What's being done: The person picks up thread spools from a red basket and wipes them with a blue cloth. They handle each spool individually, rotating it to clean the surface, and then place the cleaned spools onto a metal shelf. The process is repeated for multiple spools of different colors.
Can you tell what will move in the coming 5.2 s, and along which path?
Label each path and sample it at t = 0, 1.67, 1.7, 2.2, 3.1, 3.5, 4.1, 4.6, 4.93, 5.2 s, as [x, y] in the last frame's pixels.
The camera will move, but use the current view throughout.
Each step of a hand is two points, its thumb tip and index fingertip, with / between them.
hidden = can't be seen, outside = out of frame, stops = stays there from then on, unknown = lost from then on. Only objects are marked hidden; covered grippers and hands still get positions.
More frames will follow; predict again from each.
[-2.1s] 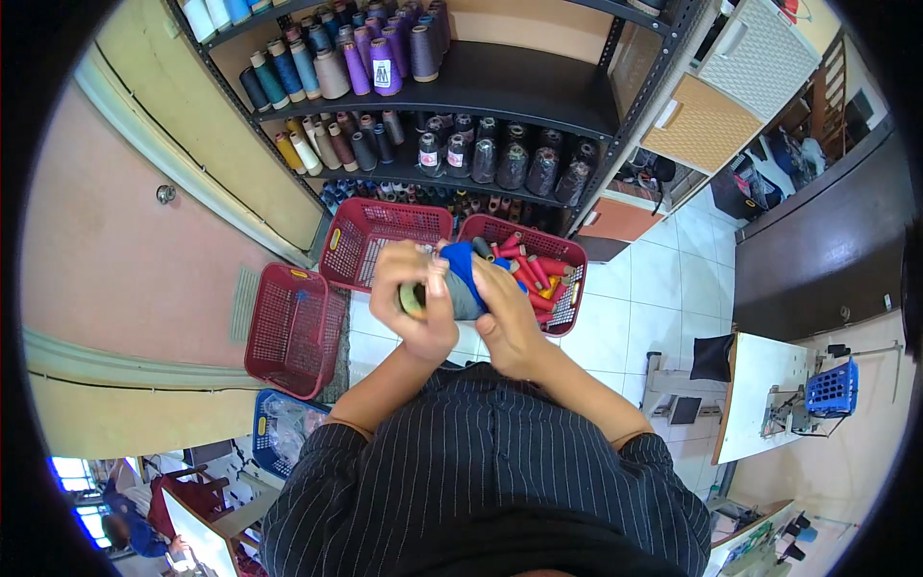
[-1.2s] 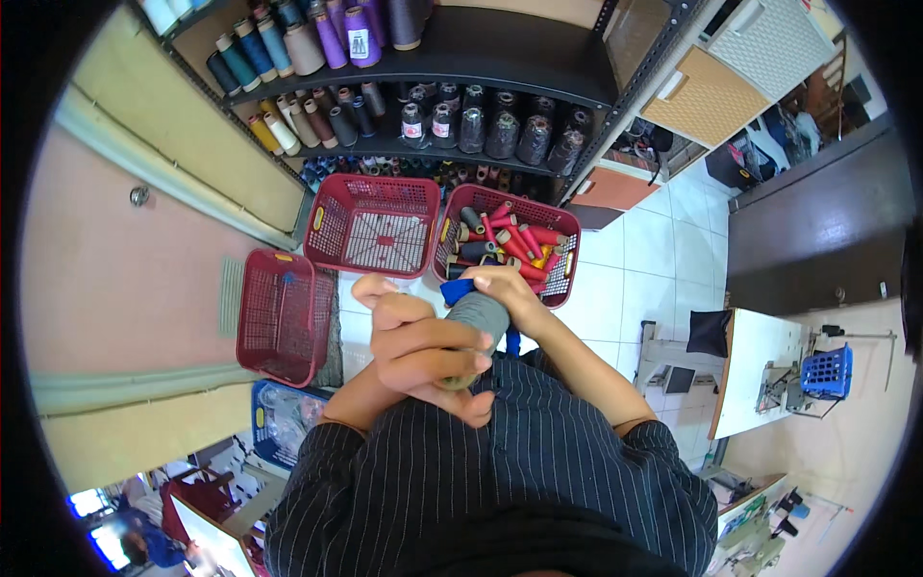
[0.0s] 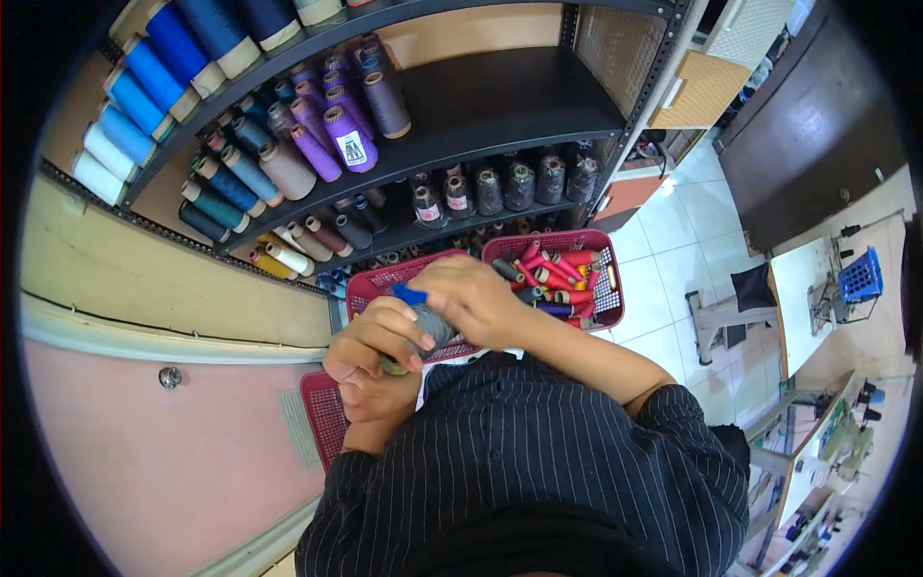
gray thread spool: [427, 329] [366, 337] [363, 335] [364, 358] [372, 287] [478, 254] [536, 214] [577, 226] [509, 167] [435, 182]
blue cloth: [411, 294] [413, 288] [413, 280] [403, 307] [477, 242] [478, 239] [549, 199] [535, 222] [553, 172] [556, 113]
left hand: [399, 355]/[384, 368] [283, 345]/[295, 305] [279, 352]/[298, 310] [333, 458]/[342, 418] [309, 305]/[339, 285] [425, 310]/[445, 292] [479, 186]/[478, 199] [596, 280]/[566, 276] [484, 254]/[475, 263] [380, 210]/[405, 226]
right hand: [427, 303]/[418, 289] [426, 271]/[432, 273] [426, 268]/[435, 269] [419, 288]/[411, 308] [502, 203]/[460, 219] [499, 227]/[471, 251] [537, 208]/[531, 214] [534, 210]/[537, 243] [541, 140]/[530, 156] [548, 109]/[562, 90]

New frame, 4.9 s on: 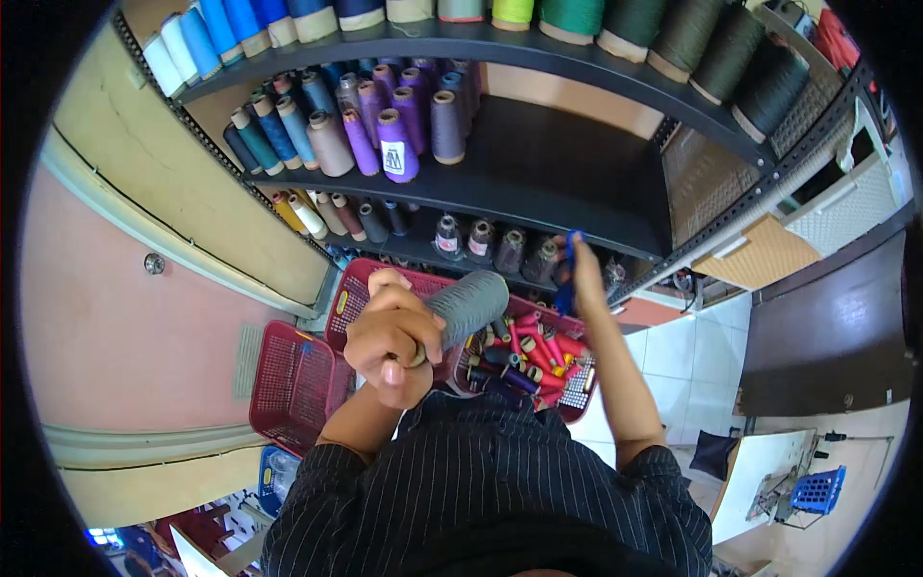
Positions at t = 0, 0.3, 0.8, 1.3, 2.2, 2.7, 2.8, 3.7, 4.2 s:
gray thread spool: [461, 310] [407, 269] [429, 170] [440, 151] stops
blue cloth: [568, 274] [610, 209] [598, 204] stops
left hand: [402, 373]/[407, 362] [355, 261]/[377, 281] [426, 127]/[430, 140] [451, 175]/[425, 140] [436, 310]/[446, 308] [493, 350]/[495, 350] [496, 357]/[497, 357] [461, 360]/[458, 357] [463, 364]/[464, 356]
right hand: [574, 236]/[557, 245] [604, 201]/[629, 187] [441, 206]/[457, 168] [444, 187]/[463, 167] [578, 424]/[596, 422] [590, 434]/[602, 430] [593, 434]/[603, 431] [511, 378]/[511, 378] [496, 366]/[502, 364]

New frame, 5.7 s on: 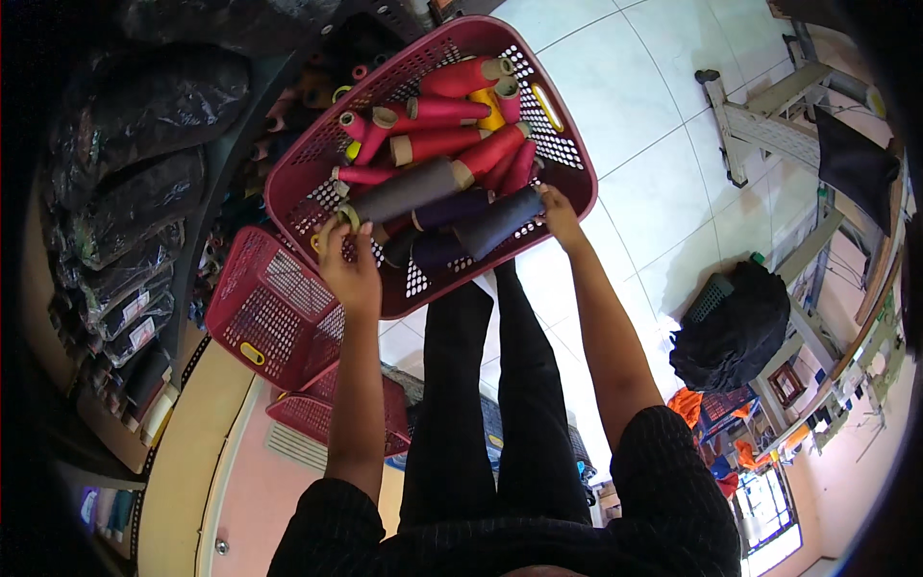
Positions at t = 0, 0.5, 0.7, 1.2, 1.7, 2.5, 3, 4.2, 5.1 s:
dark gray thread spool: [408, 190] [384, 396] [328, 523] outside outside hidden hidden hidden hidden
dark navy thread spool: [499, 221] [458, 210] stops
left hand: [365, 226]/[355, 224] [258, 355]/[300, 261] [204, 472]/[207, 343] outside/[193, 549] outside unknown
right hand: [540, 187]/[529, 186] [489, 214]/[487, 200] [460, 364]/[403, 372] outside unknown

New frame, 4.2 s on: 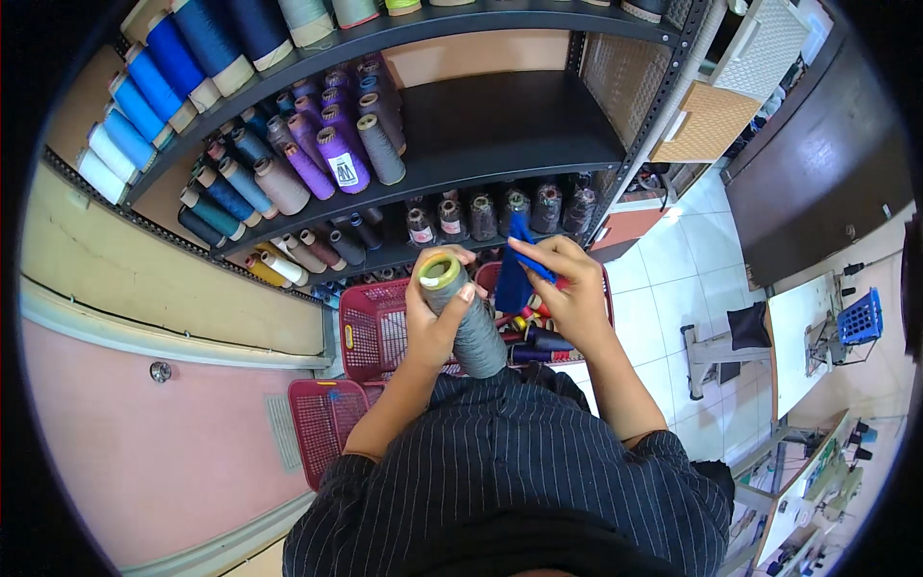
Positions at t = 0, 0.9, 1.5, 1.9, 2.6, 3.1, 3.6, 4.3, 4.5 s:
blue cloth: [518, 268] [592, 236] [624, 285] [667, 328] [625, 264] [625, 319] [622, 286] [576, 312] [604, 291]
dark gray thread spool: [464, 316] [551, 299] [560, 287] [627, 323] [614, 333] [624, 362] [595, 306] [614, 352] [611, 348]
left hand: [471, 289]/[461, 262] [578, 277]/[569, 268] [593, 283]/[576, 264] [661, 370]/[630, 319] [654, 428]/[646, 378] [650, 411]/[650, 367] [591, 317]/[574, 291] [653, 386]/[632, 362] [637, 394]/[618, 364]
right hand: [528, 274]/[516, 239] [601, 211]/[598, 241] [685, 285]/[644, 300] [653, 323]/[604, 288] [606, 280]/[583, 267] [631, 301]/[582, 308] [631, 260]/[581, 276] [591, 296]/[584, 320] [603, 304]/[593, 323]

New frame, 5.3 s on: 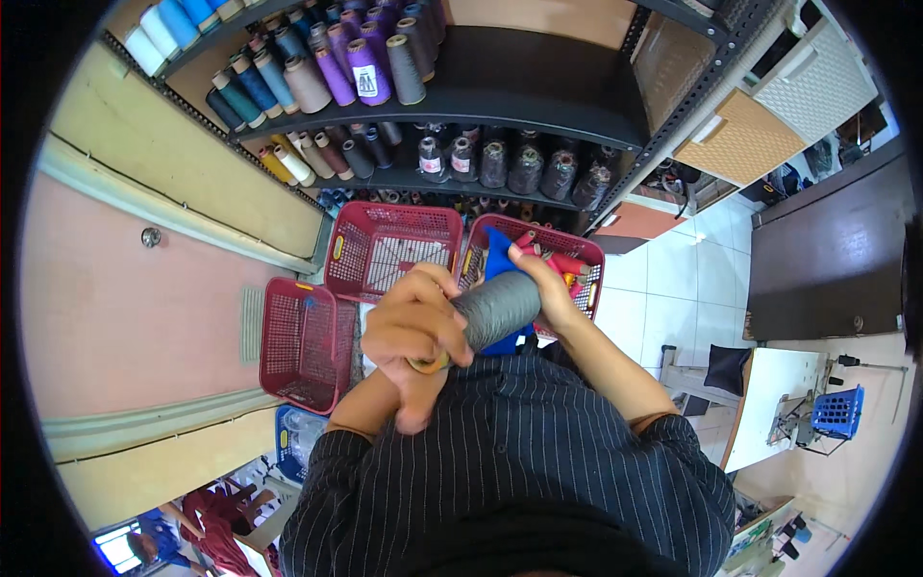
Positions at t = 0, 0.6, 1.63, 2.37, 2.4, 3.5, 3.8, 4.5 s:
blue cloth: [500, 267] [434, 320] [394, 379] [374, 369] [383, 363] [337, 395] [375, 403] [369, 388]
dark gray thread spool: [485, 314] [387, 389] [341, 451] [326, 429] [333, 425] [336, 469] [324, 452] [340, 429]
left hand: [400, 403]/[427, 341] [290, 481]/[340, 444] [293, 509]/[324, 470] [248, 475]/[293, 463] [246, 476]/[291, 464] [254, 489]/[290, 487] [256, 477]/[249, 434] [290, 458]/[306, 391]
right hand: [515, 244]/[489, 271] [415, 324]/[411, 344] [365, 396]/[378, 410] [366, 369]/[369, 382] [377, 354]/[379, 379] [352, 422]/[370, 434] [380, 403]/[374, 425] [374, 394]/[366, 413]

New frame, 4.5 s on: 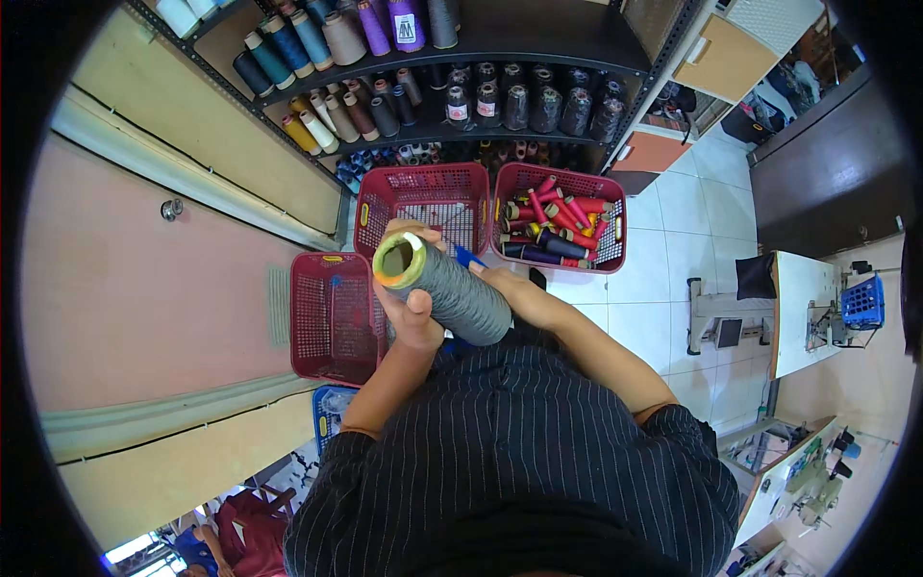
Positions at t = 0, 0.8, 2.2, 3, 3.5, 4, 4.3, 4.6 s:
blue cloth: [467, 260] [474, 253] [467, 215] [491, 172] [544, 150] [610, 52] [617, 68] [618, 56]
dark gray thread spool: [450, 291] [487, 313] [404, 287] [449, 215] [523, 137] [486, 99] [490, 92] [516, 48]
left hand: [413, 294]/[422, 227] [474, 312]/[466, 289] [317, 331]/[348, 318] [384, 193]/[421, 209] [367, 129]/[431, 121] [377, 109]/[416, 103] [396, 88]/[431, 90] [469, 22]/[483, 41]
right hand: [479, 256]/[459, 300] [490, 259]/[462, 290] [449, 227]/[432, 249] [462, 183]/[466, 209] [558, 119]/[529, 152] [619, 22]/[603, 29] [636, 38]/[640, 44] [544, 71]/[539, 42]

